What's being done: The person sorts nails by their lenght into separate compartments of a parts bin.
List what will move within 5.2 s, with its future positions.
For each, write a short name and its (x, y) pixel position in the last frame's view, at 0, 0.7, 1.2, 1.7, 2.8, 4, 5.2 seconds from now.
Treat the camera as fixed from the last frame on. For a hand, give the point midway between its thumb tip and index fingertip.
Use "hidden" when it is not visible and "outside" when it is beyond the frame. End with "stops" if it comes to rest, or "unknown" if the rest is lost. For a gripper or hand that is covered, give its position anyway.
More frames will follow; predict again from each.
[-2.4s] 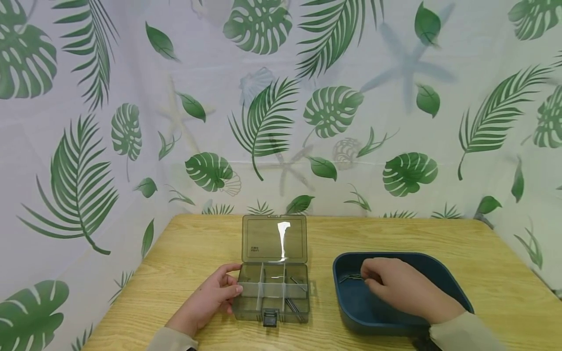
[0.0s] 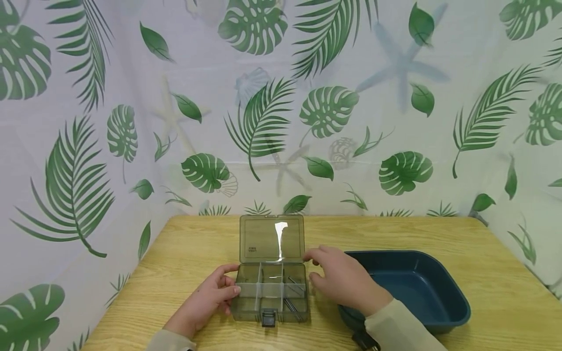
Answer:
metal nail: hidden hidden hidden hidden (383, 297) (360, 274) (295, 261)
right hand: (313, 261) (355, 268) (367, 274) (376, 283) (383, 285) (358, 266) (301, 256)

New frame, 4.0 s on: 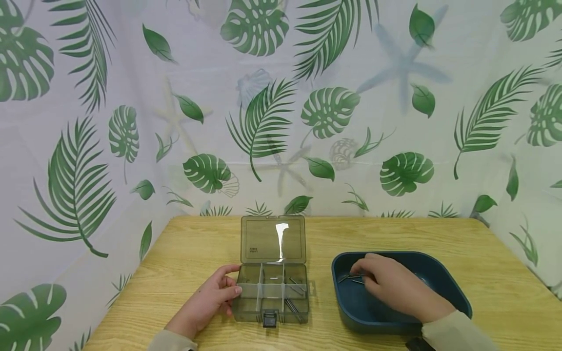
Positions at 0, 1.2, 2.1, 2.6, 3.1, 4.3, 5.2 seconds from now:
metal nail: (361, 275) (296, 262) hidden hidden hidden hidden hidden
right hand: (359, 267) (302, 256) (319, 259) (344, 262) (359, 273) (371, 283) (377, 280)

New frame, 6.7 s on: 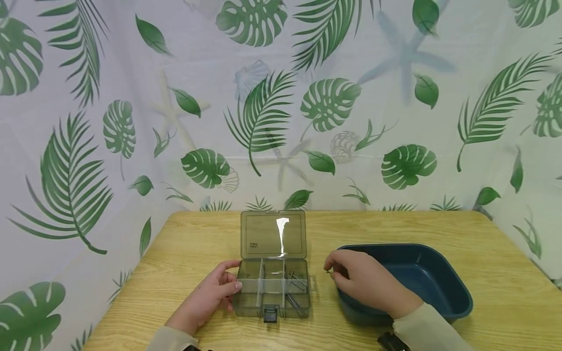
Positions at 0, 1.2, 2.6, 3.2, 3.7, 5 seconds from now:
metal nail: (330, 272) (271, 284) hidden hidden hidden hidden
metal nail: (370, 291) (370, 291) (370, 291) (370, 291) (368, 292) (360, 273)
right hand: (332, 264) (280, 275) (345, 272) (367, 288) (368, 290) (356, 266)

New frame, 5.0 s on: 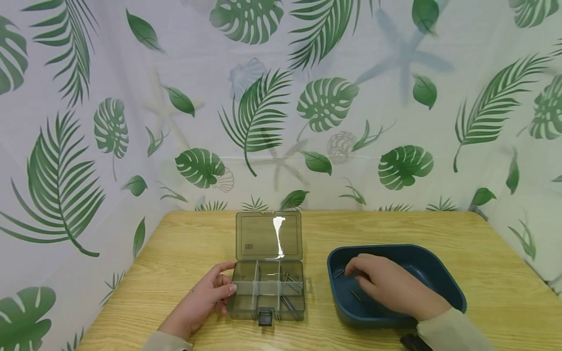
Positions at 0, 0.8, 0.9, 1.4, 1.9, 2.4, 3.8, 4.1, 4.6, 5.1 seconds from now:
metal nail: (356, 275) (295, 272) (289, 270) (267, 281) hidden hidden hidden hidden hidden hidden
metal nail: (356, 295) hidden hidden hidden hidden hidden (355, 293) (355, 293) (357, 297) (353, 279)
right hand: (352, 267) (301, 263) (295, 263) (275, 272) (276, 274) (299, 270) (355, 285) (355, 287) (361, 286) (352, 271)

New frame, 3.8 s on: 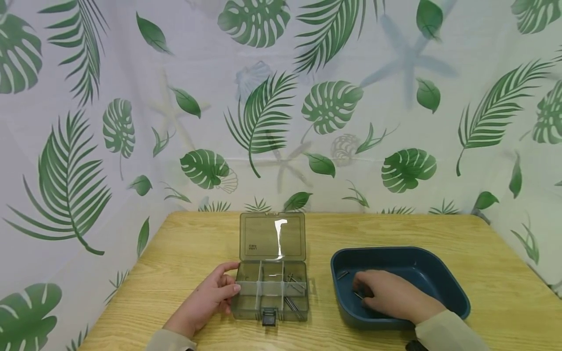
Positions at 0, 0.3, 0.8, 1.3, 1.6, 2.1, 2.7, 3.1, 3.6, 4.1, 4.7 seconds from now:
metal nail: (358, 294) (358, 295) (361, 298) (356, 280) (344, 273) (306, 268) (276, 273) (267, 268) hidden hidden hidden
right hand: (358, 287) (358, 289) (364, 287) (356, 273) (345, 264) (310, 261) (285, 264) (276, 260) (291, 260) (329, 264) (350, 276)

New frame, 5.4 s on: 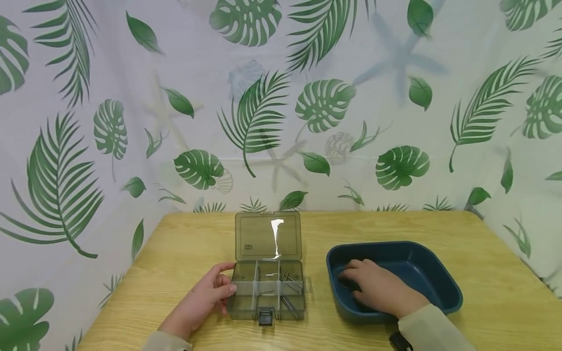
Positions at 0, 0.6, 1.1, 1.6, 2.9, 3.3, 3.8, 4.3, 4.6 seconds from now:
metal nail: hidden (345, 289) (346, 289) (336, 260) hidden hidden hidden hidden hidden
left hand: (250, 266) (249, 265) (249, 265) (249, 265) (249, 264) (246, 246) (247, 225) (244, 226) (241, 235)
right hand: (349, 279) (351, 283) (351, 280) (337, 253) (284, 248) (298, 234) (306, 228) (305, 228) (304, 236)

